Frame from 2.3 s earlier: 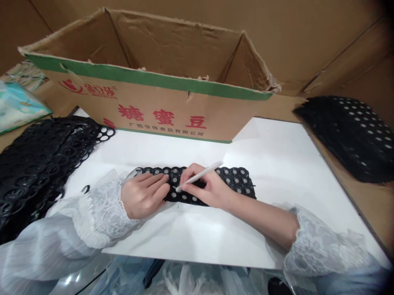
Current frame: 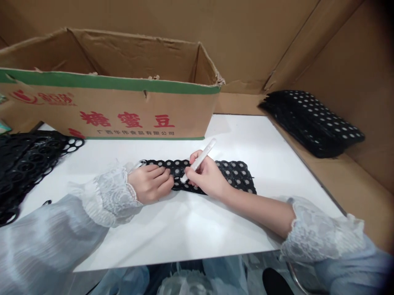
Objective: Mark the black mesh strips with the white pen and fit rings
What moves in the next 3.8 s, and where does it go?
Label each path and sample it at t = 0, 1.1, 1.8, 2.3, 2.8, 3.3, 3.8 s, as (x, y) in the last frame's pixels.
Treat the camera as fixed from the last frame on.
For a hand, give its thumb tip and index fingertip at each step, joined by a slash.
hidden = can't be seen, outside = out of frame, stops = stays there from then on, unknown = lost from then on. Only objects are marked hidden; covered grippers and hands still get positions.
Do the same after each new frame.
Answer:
white pen: (199, 161) (201, 164) (206, 165) (205, 169) (203, 169) (205, 167) (208, 173)
right hand: (186, 170)/(192, 164) (184, 170)/(194, 169) (187, 171)/(199, 171) (184, 173)/(197, 175) (181, 178)/(194, 178) (188, 166)/(198, 173) (183, 182)/(200, 181)

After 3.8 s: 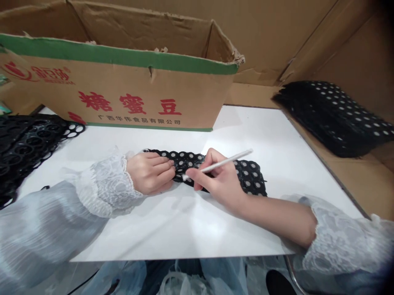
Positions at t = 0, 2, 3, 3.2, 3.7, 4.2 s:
white pen: (218, 165) (208, 161) (214, 157) (210, 158) (207, 156) (206, 157)
right hand: (189, 173)/(208, 173) (187, 174)/(196, 168) (189, 169)/(198, 167) (187, 169)/(197, 166) stops

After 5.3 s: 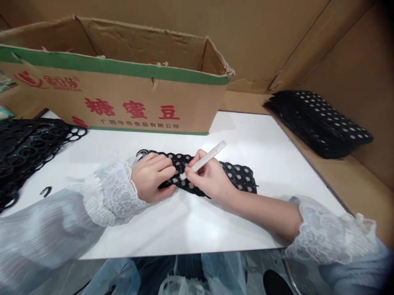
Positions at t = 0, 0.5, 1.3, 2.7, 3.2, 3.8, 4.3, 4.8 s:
white pen: (204, 160) (210, 158) (211, 160) (221, 161) (224, 158) (223, 158) (213, 169) (223, 156)
left hand: (175, 181)/(169, 180) (173, 179)/(178, 179) (172, 177)/(166, 174) (180, 162)/(183, 163) (186, 160)/(183, 164) (188, 160)/(182, 165) (188, 163)/(183, 168) (187, 157)/(180, 163)
right hand: (187, 169)/(194, 169) (193, 168)/(200, 166) (194, 160)/(201, 161) (200, 160)/(208, 164) (202, 158)/(208, 161) (201, 157)/(207, 161) (195, 160)/(200, 164) (199, 157)/(206, 164)

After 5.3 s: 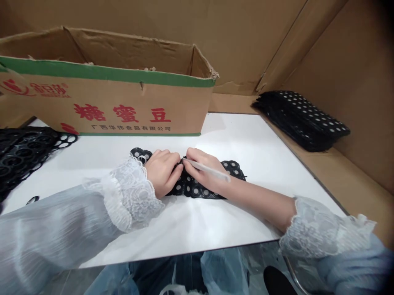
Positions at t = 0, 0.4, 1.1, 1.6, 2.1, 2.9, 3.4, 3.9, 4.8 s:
white pen: (207, 169) (216, 156) (211, 179) (217, 160) (213, 161) (210, 163) (213, 158) (206, 160) (210, 158)
left hand: (182, 163)/(177, 169) (178, 158)/(176, 162) (176, 158)/(173, 165) (176, 169)/(173, 166) stops
right hand: (187, 161)/(195, 165) (192, 156)/(202, 164) (189, 170)/(189, 170) (192, 164)/(198, 168) (189, 165)/(194, 169) (186, 166)/(191, 170) (189, 163)/(196, 169) (186, 164)/(193, 170) (186, 166)/(192, 173)

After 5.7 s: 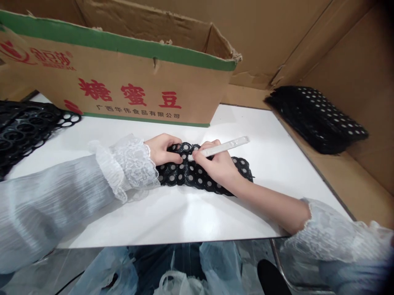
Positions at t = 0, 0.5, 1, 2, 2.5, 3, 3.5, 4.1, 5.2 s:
white pen: (219, 148) (210, 152) (221, 150) (211, 132) (209, 133) (203, 140) (210, 136) (197, 150) (203, 141)
left hand: (182, 159)/(179, 157) (184, 157)/(178, 155) (186, 166)/(182, 143) (171, 152)/(171, 155) (172, 154)/(168, 156) (173, 152)/(167, 158) (168, 154)/(168, 155) (166, 157)/(168, 159) (169, 164)/(173, 159)
right hand: (194, 152)/(199, 159) (191, 150)/(197, 159) (198, 146)/(200, 148) (191, 132)/(197, 137) (189, 138)/(198, 143) (184, 148)/(194, 153) (189, 142)/(198, 149) (181, 151)/(193, 158) (188, 143)/(194, 150)

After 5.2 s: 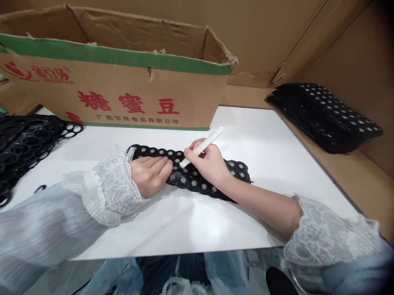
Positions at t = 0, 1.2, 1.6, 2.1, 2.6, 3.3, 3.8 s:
white pen: (202, 147) (200, 148) (210, 147) (199, 154) (198, 155) (218, 150) (213, 152)
left hand: (168, 172)/(173, 165) (169, 172)/(172, 168) (170, 182)/(172, 172) (167, 180)/(167, 180) (169, 182)/(163, 180) (169, 178)/(178, 173) (170, 180)/(158, 179)
right hand: (186, 150)/(194, 156) (184, 155)/(190, 162) (190, 151)/(195, 160) (183, 161)/(190, 169) (182, 164)/(186, 169) (195, 155)/(202, 164) (196, 162)/(196, 158)

